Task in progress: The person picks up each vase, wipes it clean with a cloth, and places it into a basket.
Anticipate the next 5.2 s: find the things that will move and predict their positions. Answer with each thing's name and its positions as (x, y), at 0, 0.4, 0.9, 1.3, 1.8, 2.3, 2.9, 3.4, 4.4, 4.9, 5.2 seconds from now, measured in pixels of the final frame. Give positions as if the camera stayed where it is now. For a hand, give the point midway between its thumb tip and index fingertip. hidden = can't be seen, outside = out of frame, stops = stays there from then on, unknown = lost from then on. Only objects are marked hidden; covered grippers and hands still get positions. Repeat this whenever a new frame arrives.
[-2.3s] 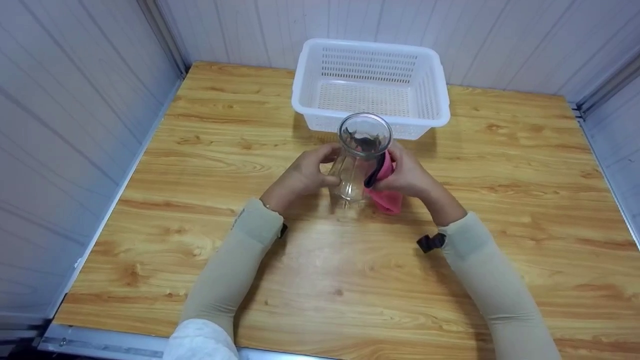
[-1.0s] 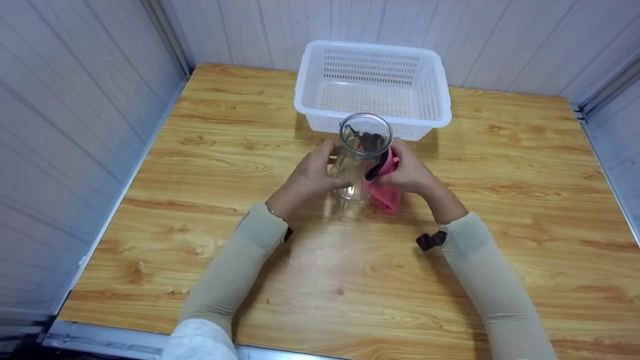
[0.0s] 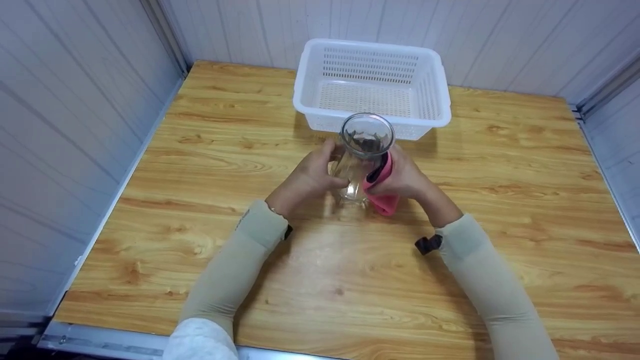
pink and black cloth: (382, 183) (383, 184) (386, 175) (385, 172) (387, 184) (386, 182) (384, 168) (384, 181) (385, 168) (384, 179) (383, 184)
right hand: (366, 167) (369, 175) (374, 164) (374, 157) (373, 178) (374, 168) (373, 149) (369, 172) (373, 152) (370, 168) (369, 174)

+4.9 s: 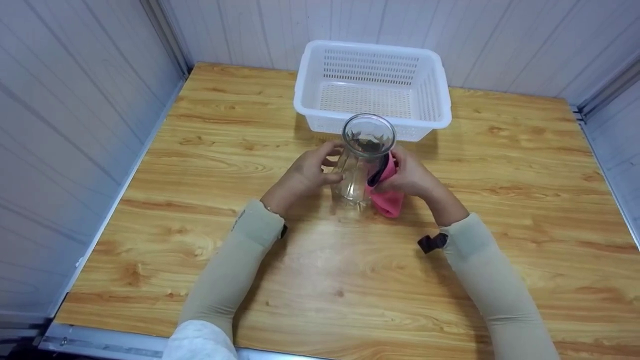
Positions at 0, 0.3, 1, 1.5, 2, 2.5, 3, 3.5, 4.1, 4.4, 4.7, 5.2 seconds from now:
right hand: (370, 170) (369, 176) (372, 171) (373, 152) (370, 173) (371, 175) (372, 173) (374, 156) (369, 173) (369, 175) (370, 167) (372, 156)

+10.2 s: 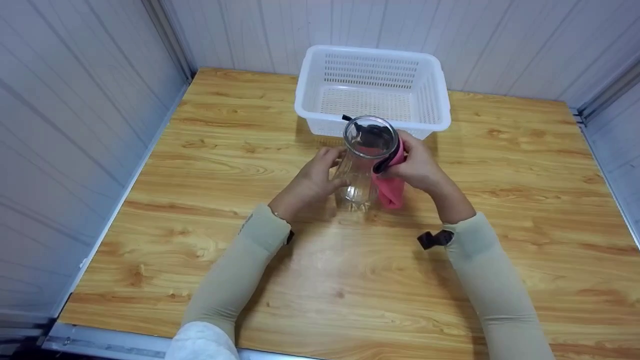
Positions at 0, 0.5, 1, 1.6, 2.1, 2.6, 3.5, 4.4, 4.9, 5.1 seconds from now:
pink and black cloth: (390, 171) (387, 184) (389, 183) (388, 172) (386, 184) (387, 182) (387, 185) (387, 180) (386, 175) (384, 182)
right hand: (375, 154) (371, 174) (373, 168) (375, 156) (372, 172) (373, 169) (371, 172) (372, 166) (376, 157) (371, 165)

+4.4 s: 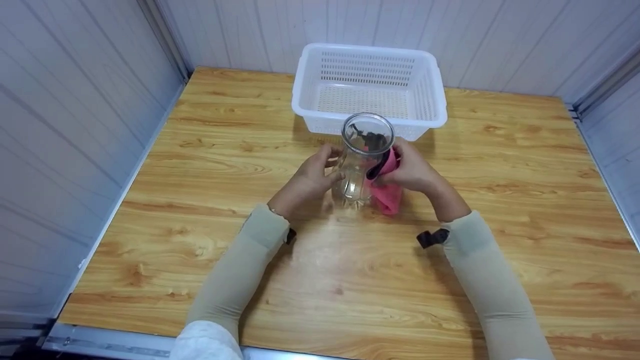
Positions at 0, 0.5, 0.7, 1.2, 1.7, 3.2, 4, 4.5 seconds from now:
right hand: (369, 163) (373, 154) (368, 162) (367, 173) (370, 162) (369, 170) (372, 151) (370, 169)

